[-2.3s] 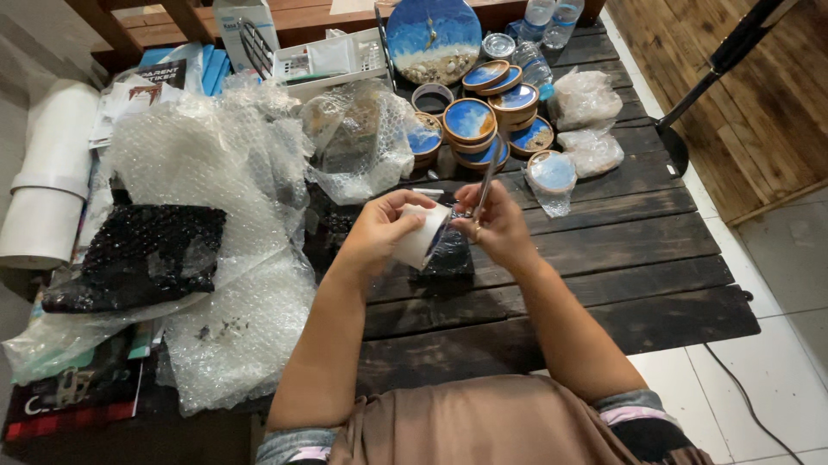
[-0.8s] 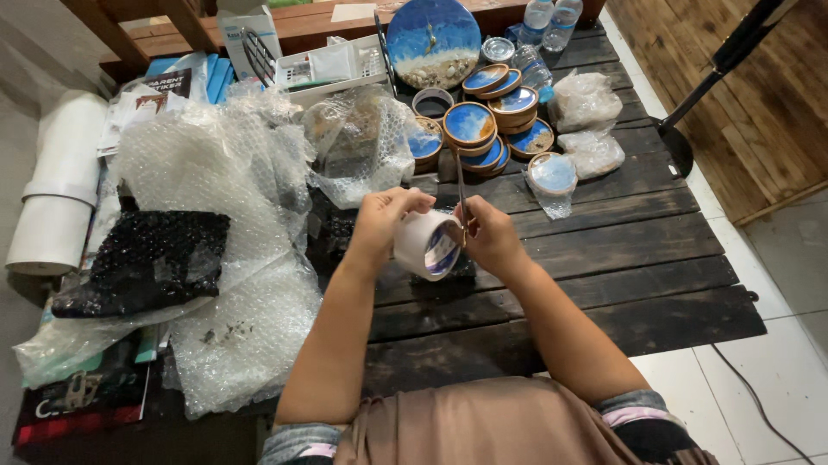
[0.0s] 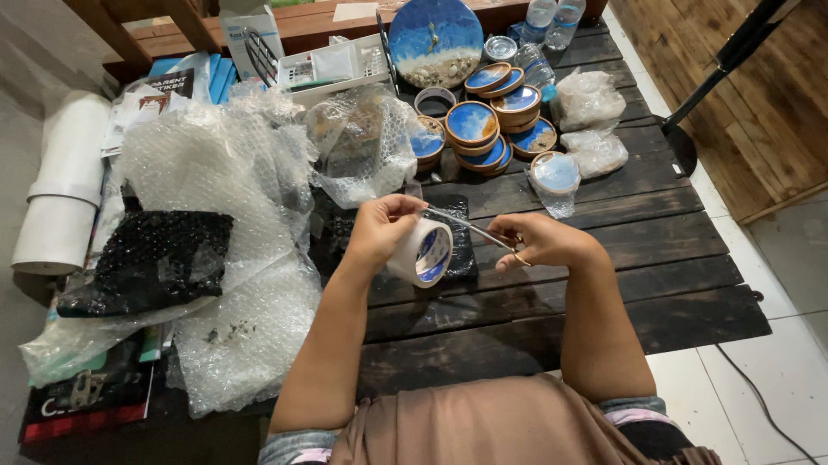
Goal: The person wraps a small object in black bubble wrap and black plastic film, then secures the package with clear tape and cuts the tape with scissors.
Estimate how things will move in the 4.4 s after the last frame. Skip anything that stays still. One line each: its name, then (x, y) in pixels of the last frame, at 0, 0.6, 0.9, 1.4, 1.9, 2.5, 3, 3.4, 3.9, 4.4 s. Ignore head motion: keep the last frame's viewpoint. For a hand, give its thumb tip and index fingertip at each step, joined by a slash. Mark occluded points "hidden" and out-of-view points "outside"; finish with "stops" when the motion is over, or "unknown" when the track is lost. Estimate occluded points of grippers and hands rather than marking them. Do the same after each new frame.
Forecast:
roll of clear tape: (423, 252) (422, 257) (420, 260) (419, 262) (418, 263) (391, 223) (388, 210) (385, 210) stops
metal scissors: (474, 229) (473, 235) (472, 236) (475, 238) (474, 240) (499, 186) (493, 193) (489, 196) (489, 195) (486, 202)
cut strip of clear tape: hidden (425, 199) (428, 202) (428, 206) (428, 194) (380, 169) (380, 176) (368, 173) (349, 161) (331, 162)
left hand: (416, 221)/(426, 205) (422, 223)/(431, 208) (421, 227)/(433, 209) (422, 230)/(434, 213) (418, 231)/(429, 203) (385, 209)/(385, 175) (374, 204)/(381, 178) (379, 203)/(371, 177) (382, 199)/(354, 172) (382, 201)/(326, 166)
right hand: (494, 273)/(498, 243) (496, 277)/(504, 250) (493, 278)/(502, 251) (494, 276)/(500, 253) (496, 278)/(501, 252) (503, 238)/(519, 209) (508, 237)/(520, 210) (508, 237)/(519, 210) (511, 238)/(518, 216) (511, 237)/(519, 222)

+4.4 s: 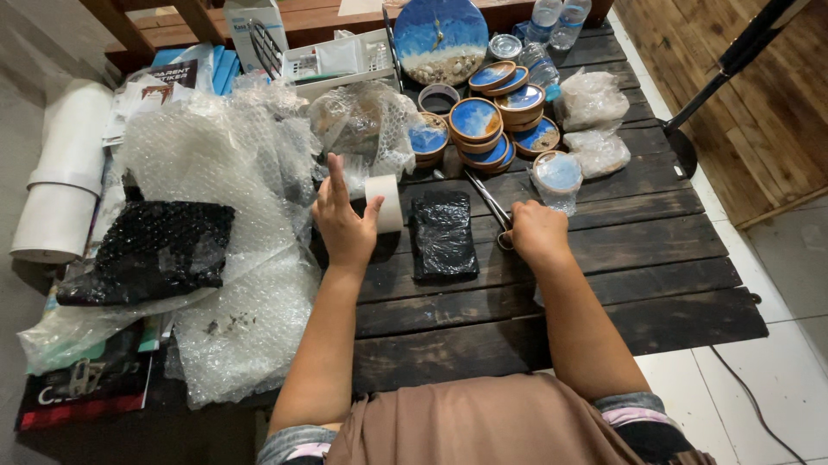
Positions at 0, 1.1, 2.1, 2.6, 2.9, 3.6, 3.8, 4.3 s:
small black plastic-wrapped package: (444, 236) (444, 236) (447, 225) (449, 221) (455, 224) (451, 234) (450, 241) (448, 244)
cut strip of clear tape: (334, 156) (453, 210) (461, 174) (484, 158) (512, 142) (493, 154) (472, 162) (452, 164)
left hand: (384, 197)/(329, 160) (440, 231)/(454, 215) (453, 237)/(441, 206) (438, 229)/(432, 207) (442, 232)/(431, 206) (454, 221)/(441, 211) stops
right hand: (511, 235)/(519, 221) (458, 213)/(462, 215) (461, 213)/(474, 184) (456, 222)/(484, 165) (465, 220)/(510, 152) (463, 216)/(501, 157) (461, 219)/(483, 162) (456, 227)/(465, 170)

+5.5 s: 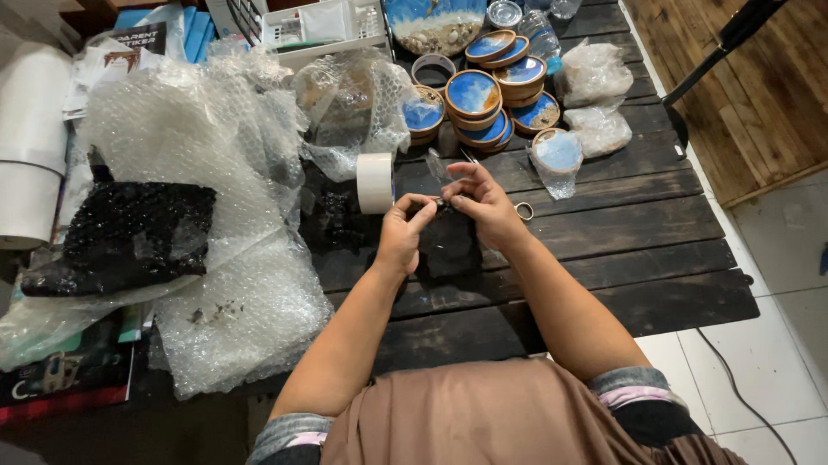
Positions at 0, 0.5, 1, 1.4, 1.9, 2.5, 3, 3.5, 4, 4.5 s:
small black plastic-wrapped package: (449, 235) (455, 207) (456, 198) (450, 192) (455, 193) (451, 194) (454, 200) (449, 213) (446, 222) (447, 224)
cut strip of clear tape: (439, 167) (484, 131) (497, 125) (496, 127) (488, 128) (486, 130) (480, 142) (459, 136) (449, 140) (449, 147)
left hand: (433, 208)/(432, 205) (432, 195)/(425, 190) (426, 191)/(420, 185) (438, 195)/(410, 178) (441, 196)/(417, 183) (443, 198)/(412, 177) (446, 206)/(412, 174) (442, 198)/(424, 179) (439, 195)/(431, 185) (439, 198)/(436, 181)
right hand: (452, 200)/(453, 165) (470, 228)/(487, 132) (474, 215)/(497, 134) (489, 206)/(502, 137) (495, 208)/(495, 134) (485, 209)/(493, 138) (505, 216)/(492, 145) (452, 197)/(472, 143) (449, 195)/(461, 149) (459, 201)/(463, 153)

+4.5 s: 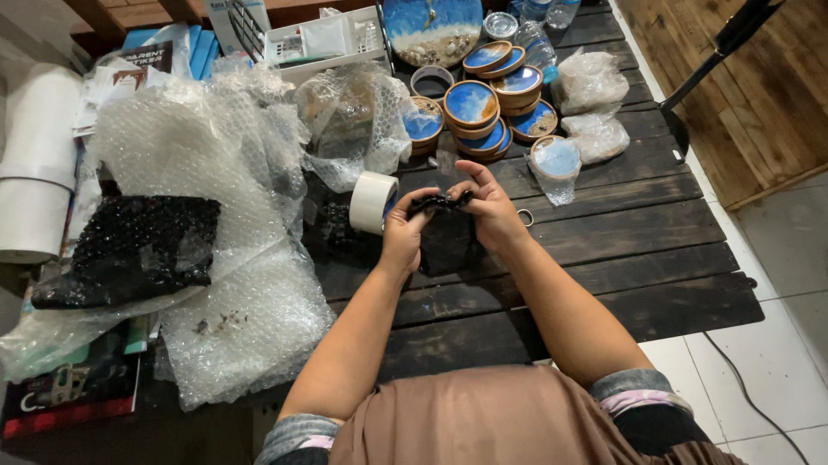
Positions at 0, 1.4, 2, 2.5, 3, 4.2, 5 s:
cut strip of clear tape: (446, 156) (444, 205) (436, 206) (434, 209) (439, 208) (440, 211) hidden
left hand: (438, 207)/(434, 190) (436, 216)/(440, 210) (435, 220)/(440, 217) (436, 220)/(429, 213) (436, 218)/(430, 216) (442, 220)/(433, 219) (433, 224)/(435, 208)
right hand: (458, 209)/(460, 162) (441, 200)/(442, 190) (437, 208)/(442, 201) (438, 211)/(441, 200) (442, 216)/(452, 195) (451, 205)/(452, 190) (459, 191)/(450, 201)

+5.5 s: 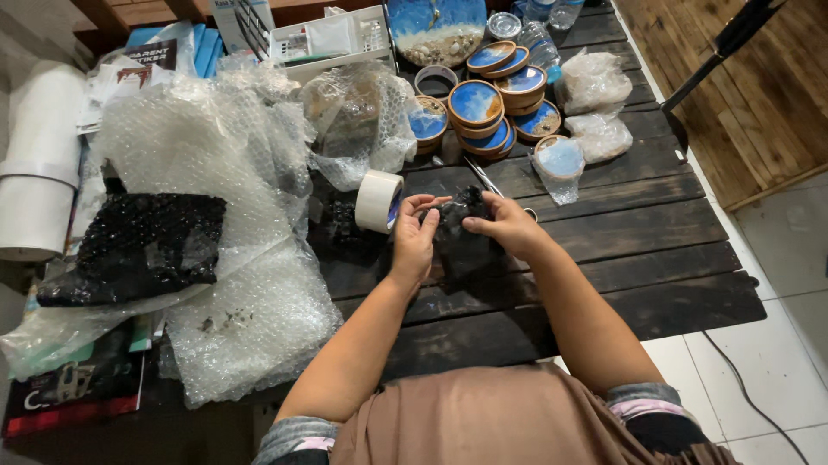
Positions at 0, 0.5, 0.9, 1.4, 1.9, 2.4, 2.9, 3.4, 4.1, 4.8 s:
roll of clear tape: (379, 201) (381, 198) (381, 201) (427, 214) (429, 221) (435, 227) (435, 232) stops
small black plastic-wrapped package: (466, 232) (457, 205) (454, 198) (453, 190) stops
left hand: (435, 209)/(427, 200) (383, 203)/(373, 188) (359, 213)/(360, 199) (424, 219)/(424, 205) (439, 230)/(439, 218) (436, 223)/(435, 214) (428, 216)/(431, 221) (417, 214)/(419, 213) (431, 225)/(428, 203) (420, 197)/(420, 196)
right hand: (458, 228)/(457, 206) (468, 193)/(474, 178) (461, 198)/(489, 166) (450, 210)/(452, 186) (454, 204)/(450, 206) (447, 210)/(451, 213) (450, 214)/(452, 221) (456, 204)/(454, 213) (440, 193)/(446, 193) (413, 187)/(423, 190)

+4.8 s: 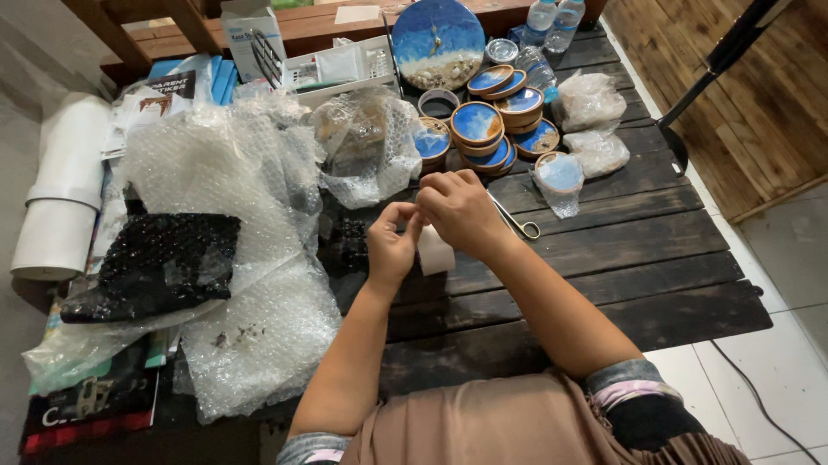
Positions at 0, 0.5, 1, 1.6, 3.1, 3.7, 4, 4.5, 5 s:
roll of clear tape: (436, 248) (433, 247) (428, 241) (428, 240) (422, 241) (414, 243) stops
metal scissors: (507, 214) (502, 214) (500, 214) (511, 225) hidden (442, 202) (472, 212) (464, 224) (465, 229)
left hand: (423, 211)/(423, 211) (419, 218)/(422, 223) (418, 229)/(418, 204) (418, 227)/(416, 201) (413, 230)/(417, 209) (399, 219)/(415, 201) (399, 214)/(410, 194) stops
right hand: (415, 202)/(425, 205) (468, 208)/(474, 171) (511, 242)/(520, 233) (536, 248)/(532, 232) (439, 216)/(437, 210) (444, 239)/(456, 211) (497, 254)/(506, 227) (496, 262)/(497, 233) (503, 268)/(504, 240)

